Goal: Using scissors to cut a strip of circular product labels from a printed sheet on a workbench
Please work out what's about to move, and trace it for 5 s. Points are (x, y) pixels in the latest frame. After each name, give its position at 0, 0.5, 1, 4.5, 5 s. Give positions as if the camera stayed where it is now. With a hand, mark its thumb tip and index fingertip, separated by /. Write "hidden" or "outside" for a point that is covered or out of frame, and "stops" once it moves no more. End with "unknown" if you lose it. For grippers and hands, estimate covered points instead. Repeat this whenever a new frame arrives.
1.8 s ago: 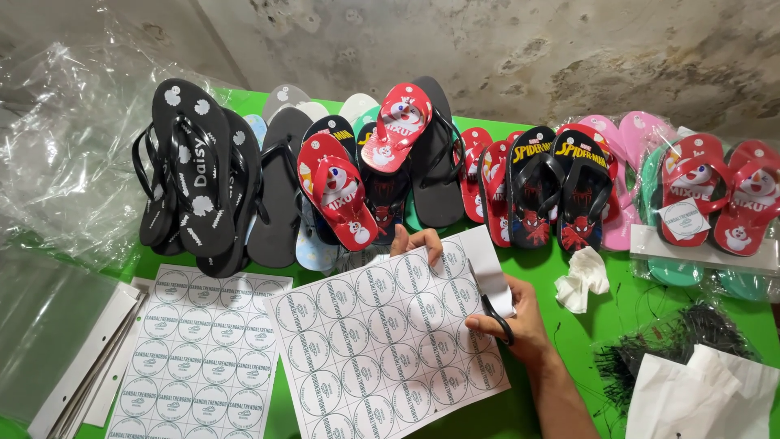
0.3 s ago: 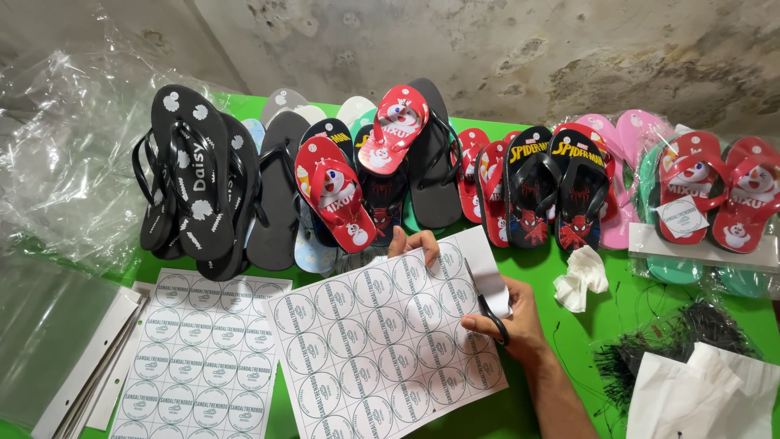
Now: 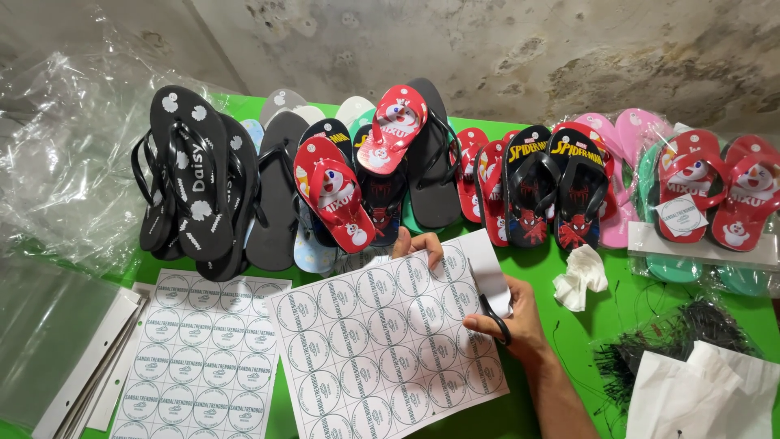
right hand: (465, 321)/(464, 291) (465, 319)/(464, 288) (453, 319)/(471, 303) (456, 316)/(477, 301) (456, 313)/(480, 303)

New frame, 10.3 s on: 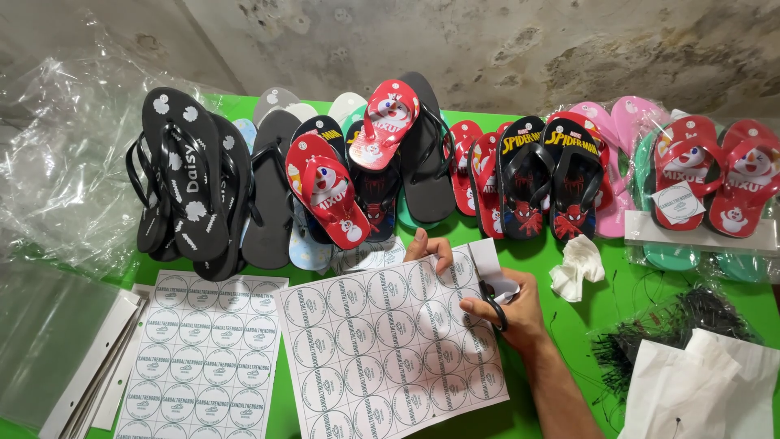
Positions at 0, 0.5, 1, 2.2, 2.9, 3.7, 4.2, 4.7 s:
black-handled scissors: (484, 290) (483, 289) (483, 289) (485, 288) (484, 287) (493, 271) (504, 268) (495, 289)
white paper strip: (492, 272) (492, 271) (492, 273) (496, 275) (498, 272) (515, 258) (527, 253) (515, 267)
right hand: (447, 300)/(480, 299) (449, 303)/(481, 302) (446, 301)/(479, 297) (449, 297)/(475, 291) (452, 296)/(475, 293) (462, 289)/(478, 249) (464, 290)/(491, 255) (464, 311)/(486, 237)

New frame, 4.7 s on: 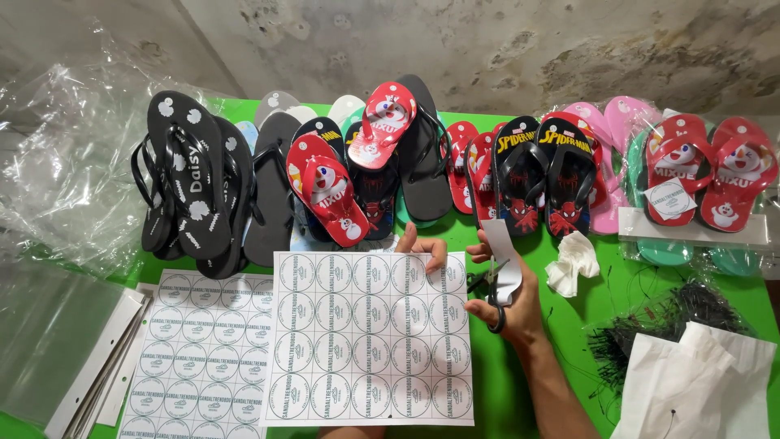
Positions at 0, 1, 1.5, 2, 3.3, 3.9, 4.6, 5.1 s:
printed sheet of circular labels: hidden (365, 338) (372, 344) (372, 344) (360, 336) (357, 340) (369, 335) (399, 303)
black-handled scissors: (491, 288) (514, 268) (509, 251) (512, 254) (527, 259) (496, 277) (498, 263) (525, 255)
white paper strip: (503, 260) (495, 282) (445, 342) stops
right hand: (461, 309)/(482, 237) (575, 271)/(538, 241) (540, 276)/(557, 241) (562, 270)/(553, 235) (547, 270)/(513, 233) (508, 278)/(476, 257) (482, 283)/(488, 243) (501, 263)/(527, 229)

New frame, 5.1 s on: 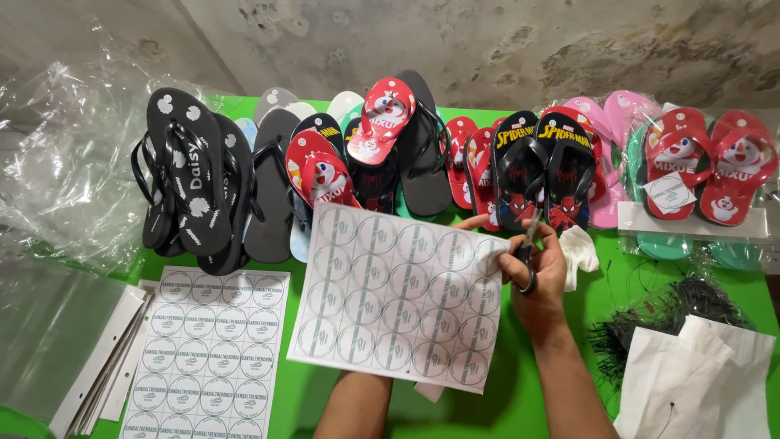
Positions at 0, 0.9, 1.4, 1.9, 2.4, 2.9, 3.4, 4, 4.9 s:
printed sheet of circular labels: (401, 296) (445, 186) (440, 180) (427, 180) (423, 172) (422, 171) (414, 164) (420, 172) (415, 170)
black-handled scissors: (526, 248) (546, 253) (534, 252) (515, 254) (504, 250) (506, 249) (512, 248) (507, 250) (499, 254)
left hand: (412, 219)/(478, 223) (366, 222)/(420, 186) (446, 233)/(474, 231) (493, 247)/(492, 261) (483, 239)/(479, 255) (485, 244)/(482, 258) (463, 242)/(472, 257) (475, 241)/(464, 259) (476, 254)/(476, 268)
right hand: (503, 256)/(529, 222) (526, 245)/(559, 238) (512, 247)/(540, 235) (487, 252)/(518, 236) (476, 255)/(498, 237) (484, 252)/(499, 236) (487, 249)/(501, 236) (482, 255)/(496, 239) (474, 260)/(490, 242)

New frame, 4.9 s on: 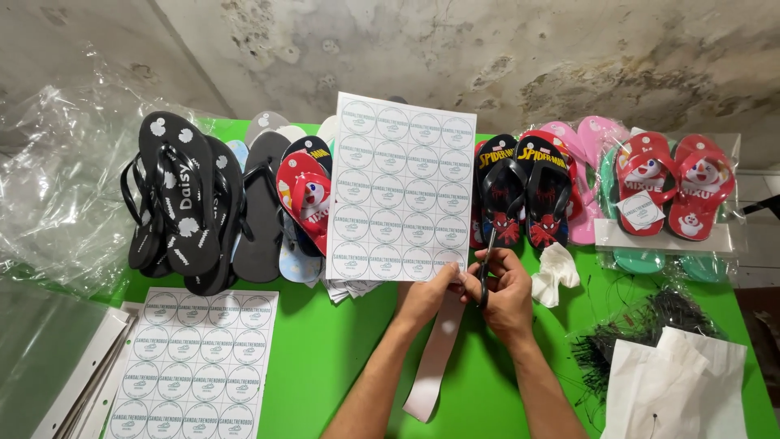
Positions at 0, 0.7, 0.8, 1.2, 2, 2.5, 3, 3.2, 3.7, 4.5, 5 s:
printed sheet of circular labels: (402, 189) (369, 190) (367, 193) (371, 195) (371, 194) (371, 193) (372, 195) (372, 197) (371, 199) stops
black-handled scissors: (484, 268) (467, 278) (471, 279) (471, 280) stops
left hand: (462, 269)/(463, 283) (454, 252)/(454, 264) (453, 251)/(453, 265) (452, 250)/(459, 275) (453, 250)/(452, 284) (451, 249)/(447, 282) (453, 251)/(448, 283) (453, 252)/(449, 285) (451, 250)/(450, 282) (451, 258)/(457, 257) (454, 258)/(462, 252)
right hand: (460, 275)/(475, 257) (445, 295)/(452, 278) (451, 293)/(455, 278) (452, 298)/(459, 288) (447, 300)/(453, 289) (447, 298)/(453, 289) (447, 298)/(454, 292) (447, 298)/(454, 291) (448, 297)/(453, 291) (450, 298)/(462, 268) (450, 297)/(457, 255)

